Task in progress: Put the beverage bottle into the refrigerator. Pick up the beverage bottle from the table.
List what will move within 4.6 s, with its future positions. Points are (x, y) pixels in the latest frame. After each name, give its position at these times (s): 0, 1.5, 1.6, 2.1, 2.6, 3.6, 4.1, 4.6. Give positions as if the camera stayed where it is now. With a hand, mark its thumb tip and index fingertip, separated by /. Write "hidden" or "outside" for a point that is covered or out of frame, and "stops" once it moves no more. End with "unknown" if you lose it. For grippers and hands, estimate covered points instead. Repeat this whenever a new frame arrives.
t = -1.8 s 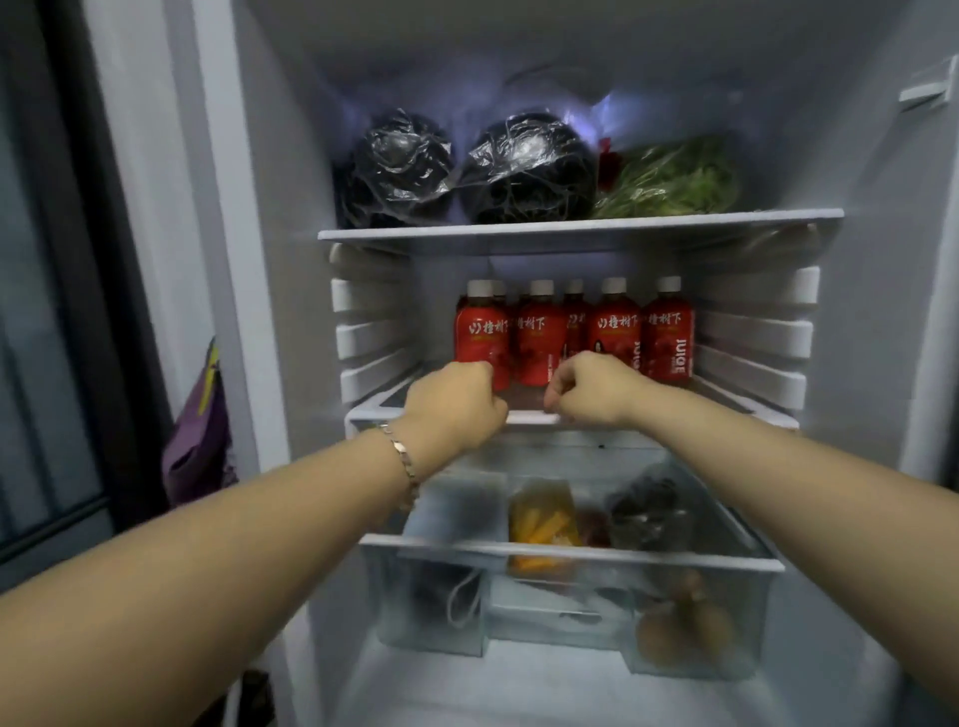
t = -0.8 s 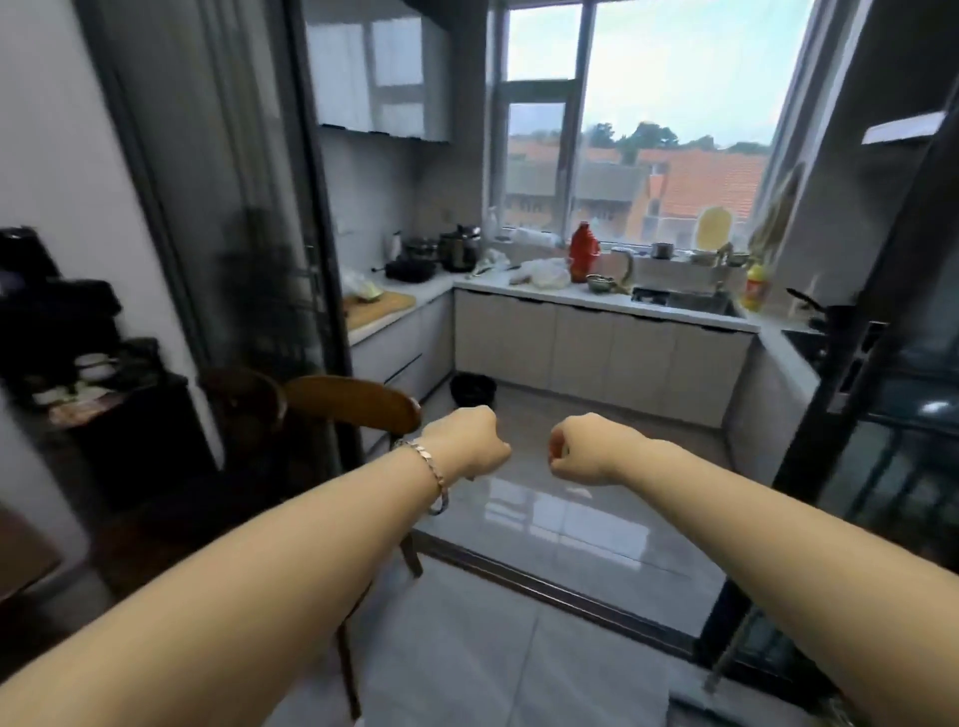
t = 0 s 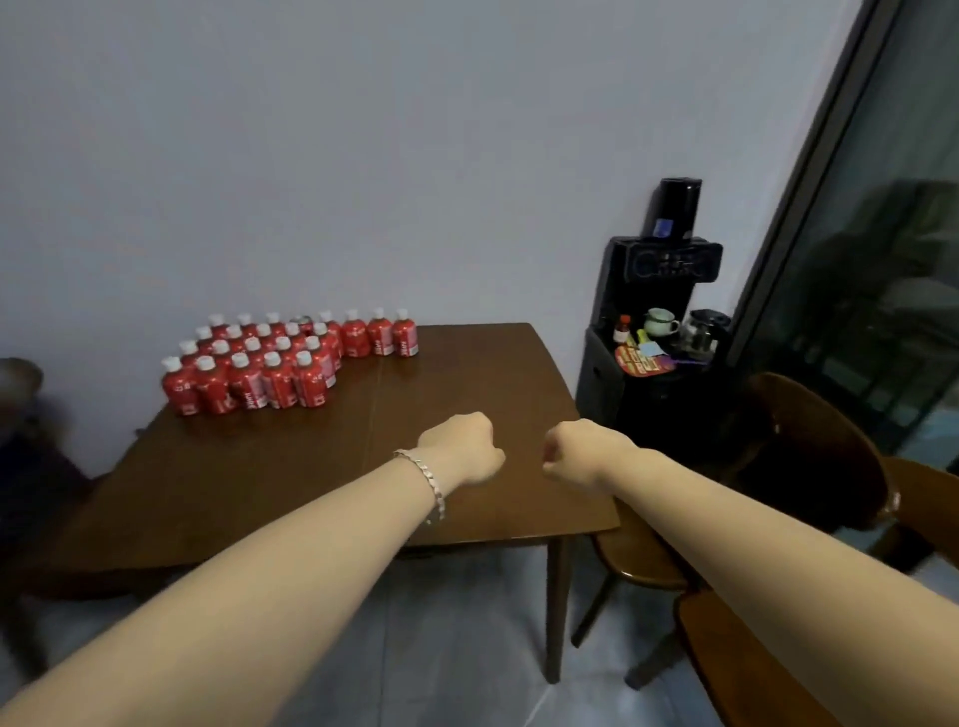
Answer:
red juice bottle with white cap: (355, 336) (347, 312) (348, 314) (355, 313) (357, 317) (349, 347) (343, 349) hidden
red juice bottle with white cap: (381, 334) (381, 334) (381, 334) (374, 322) (375, 317) (367, 315) (367, 315) (384, 333)
red juice bottle with white cap: (405, 334) (379, 303) (377, 304) (373, 311) (373, 307) (368, 343) (364, 357) (367, 344)
left hand: (501, 443)/(491, 451) (349, 318)/(343, 314) (352, 323)/(347, 317) (375, 334)/(371, 311) (374, 334)/(380, 320) (370, 367)/(377, 367) (370, 371)/(375, 366) (382, 378)/(378, 384)
right hand: (538, 462)/(541, 457) (389, 318)/(397, 316) (386, 322)/(393, 319) (373, 335)/(373, 313) (377, 330)/(376, 313) (370, 366)/(369, 362) (356, 394)/(382, 382) (409, 384)/(385, 360)

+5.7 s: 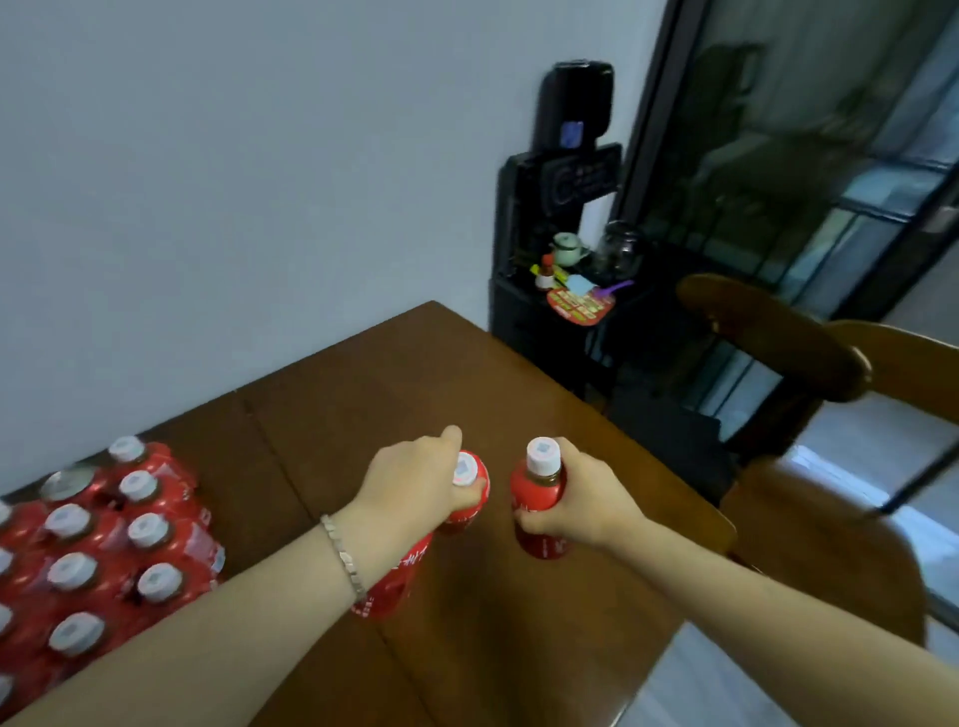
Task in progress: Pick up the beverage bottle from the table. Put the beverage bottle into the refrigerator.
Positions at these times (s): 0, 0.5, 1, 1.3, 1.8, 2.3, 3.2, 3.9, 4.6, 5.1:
red juice bottle with white cap: (390, 570) outside hidden hidden hidden hidden hidden hidden hidden hidden
red juice bottle with white cap: (541, 502) outside hidden hidden hidden hidden hidden hidden hidden hidden
red juice bottle with white cap: (463, 489) outside hidden hidden hidden hidden hidden hidden hidden hidden
left hand: (481, 466)/(457, 435) outside unknown
right hand: (511, 516)/(527, 451) outside unknown

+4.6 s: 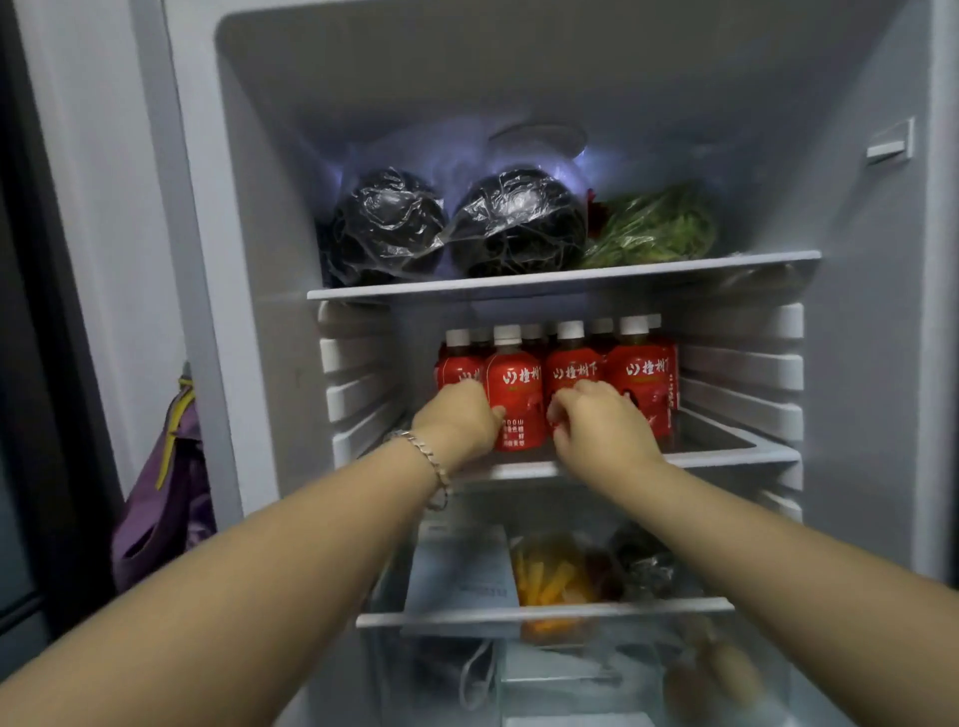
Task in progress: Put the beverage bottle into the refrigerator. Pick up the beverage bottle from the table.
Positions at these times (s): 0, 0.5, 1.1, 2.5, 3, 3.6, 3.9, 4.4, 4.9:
left hand: (502, 408)/(478, 408) outside unknown
right hand: (554, 416)/(544, 405) outside unknown

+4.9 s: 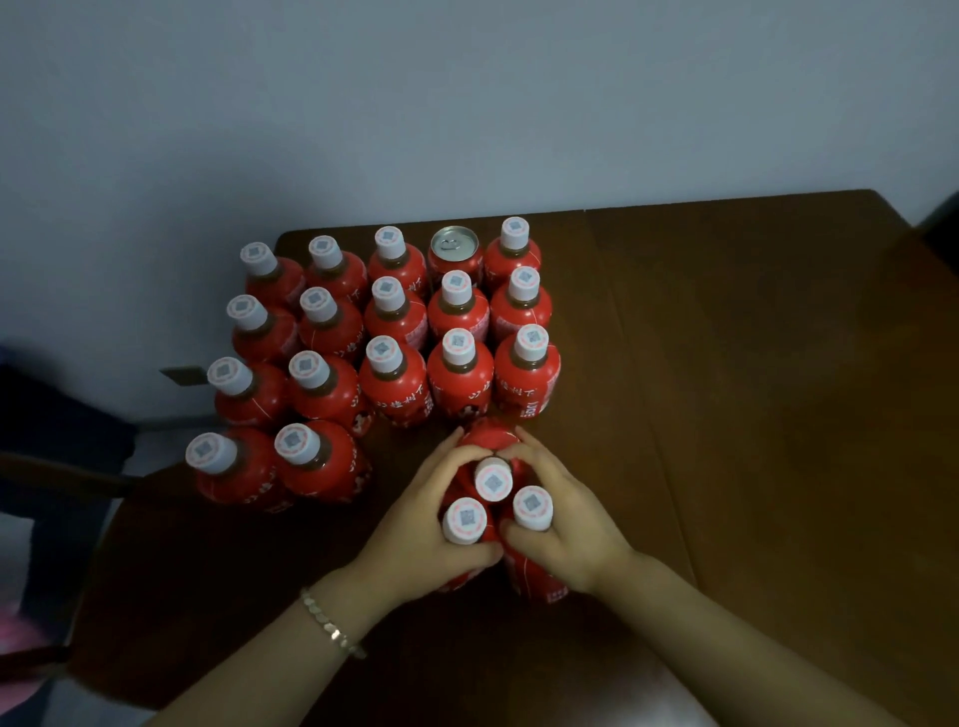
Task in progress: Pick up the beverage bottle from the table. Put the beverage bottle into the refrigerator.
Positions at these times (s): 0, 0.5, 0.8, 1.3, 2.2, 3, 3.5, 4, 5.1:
red juice bottle with white cap: (468, 543) (461, 555) (467, 551) (638, 595) hidden hidden hidden hidden hidden
red juice bottle with white cap: (491, 457) (483, 457) (489, 455) (661, 456) hidden hidden hidden hidden hidden
red juice bottle with white cap: (535, 546) (524, 546) (527, 529) (745, 597) hidden hidden hidden hidden hidden
left hand: (499, 553)/(505, 452) (493, 560)/(489, 469) (506, 553)/(501, 459) (669, 595)/(690, 475) unknown
right hand: (500, 527)/(486, 451) (477, 528)/(495, 489) (478, 509)/(504, 478) (633, 520)/(680, 505) unknown

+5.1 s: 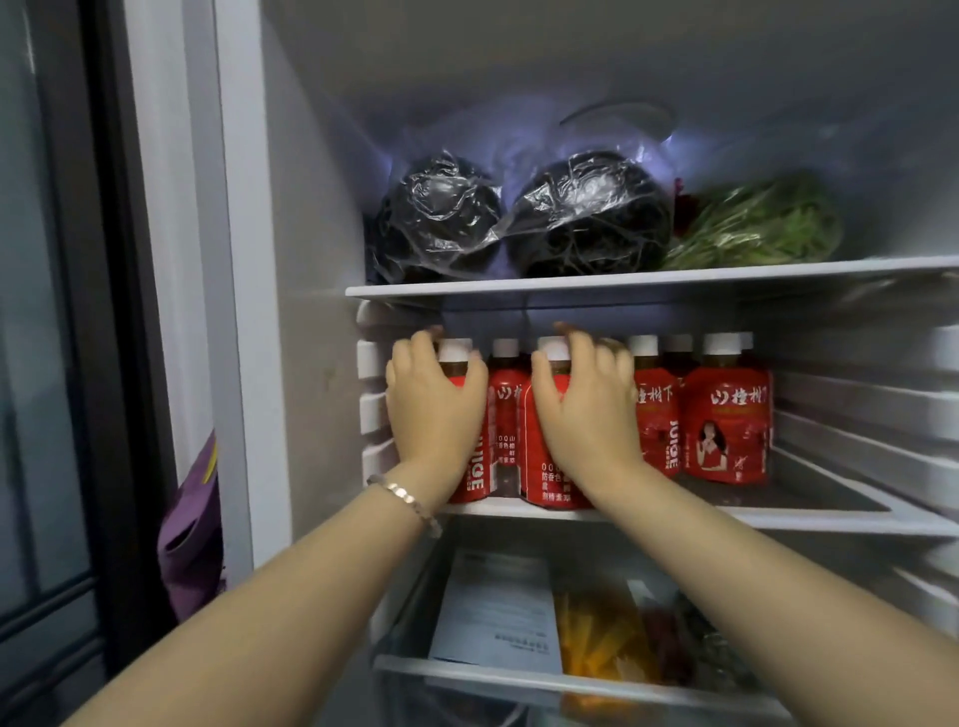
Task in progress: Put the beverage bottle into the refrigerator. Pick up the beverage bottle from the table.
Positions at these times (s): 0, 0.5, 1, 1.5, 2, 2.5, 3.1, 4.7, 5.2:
red juice bottle with white cap: (463, 424) (497, 421) (495, 432) stops
red juice bottle with white cap: hidden (449, 358) (437, 426) stops
left hand: (474, 352)/(448, 338) (515, 374)/(465, 328) (456, 515)/(448, 547) outside unknown
right hand: (535, 352)/(557, 327) (548, 382)/(580, 337) (531, 498)/(534, 486) outside unknown

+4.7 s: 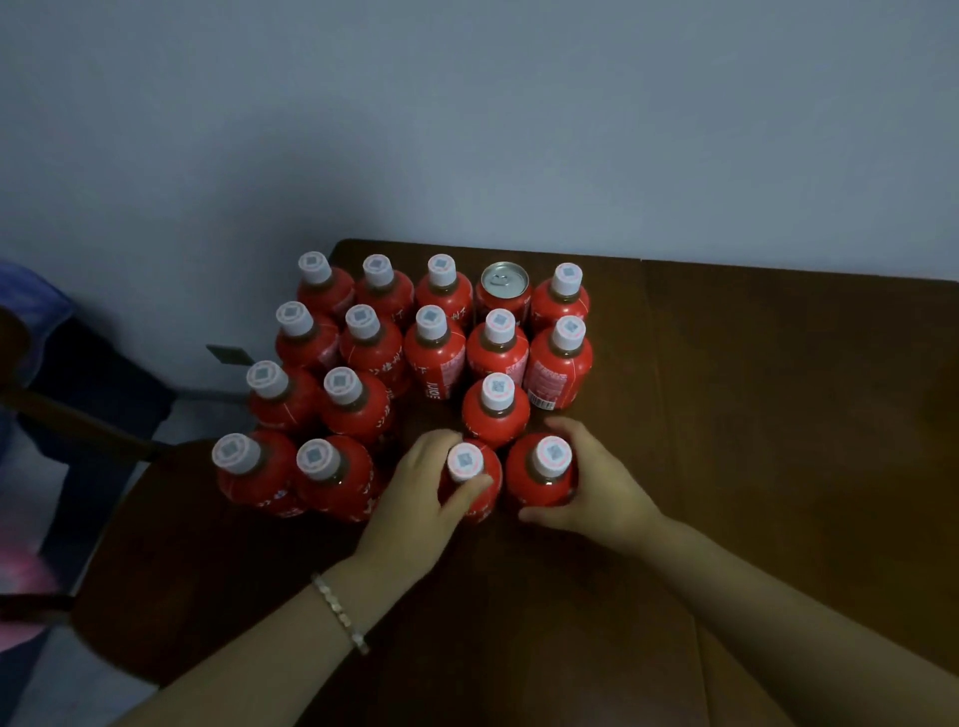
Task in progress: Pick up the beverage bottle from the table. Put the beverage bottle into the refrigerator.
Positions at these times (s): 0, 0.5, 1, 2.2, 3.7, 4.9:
red juice bottle with white cap: (470, 478) (478, 483) (485, 488) outside hidden hidden
red juice bottle with white cap: (496, 409) (496, 409) (523, 418) outside hidden hidden
red juice bottle with white cap: (541, 471) (552, 480) (563, 490) hidden hidden hidden

